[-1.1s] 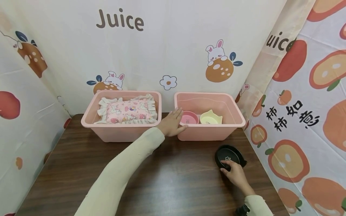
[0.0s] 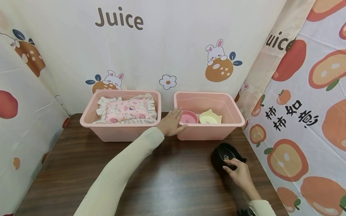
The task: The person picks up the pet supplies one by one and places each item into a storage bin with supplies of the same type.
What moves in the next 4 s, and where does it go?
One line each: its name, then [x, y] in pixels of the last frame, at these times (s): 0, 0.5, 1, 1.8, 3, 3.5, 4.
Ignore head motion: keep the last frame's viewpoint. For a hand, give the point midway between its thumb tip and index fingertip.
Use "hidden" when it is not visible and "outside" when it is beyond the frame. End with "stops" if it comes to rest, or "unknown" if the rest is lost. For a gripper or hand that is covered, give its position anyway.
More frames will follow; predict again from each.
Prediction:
black cat-shaped pet bowl: [228, 157] [234, 150] [231, 135] [212, 107] [191, 111] [189, 113] [189, 114]
right hand: [225, 166] [231, 162] [229, 150] [209, 118] [190, 117] [189, 119] [189, 120]

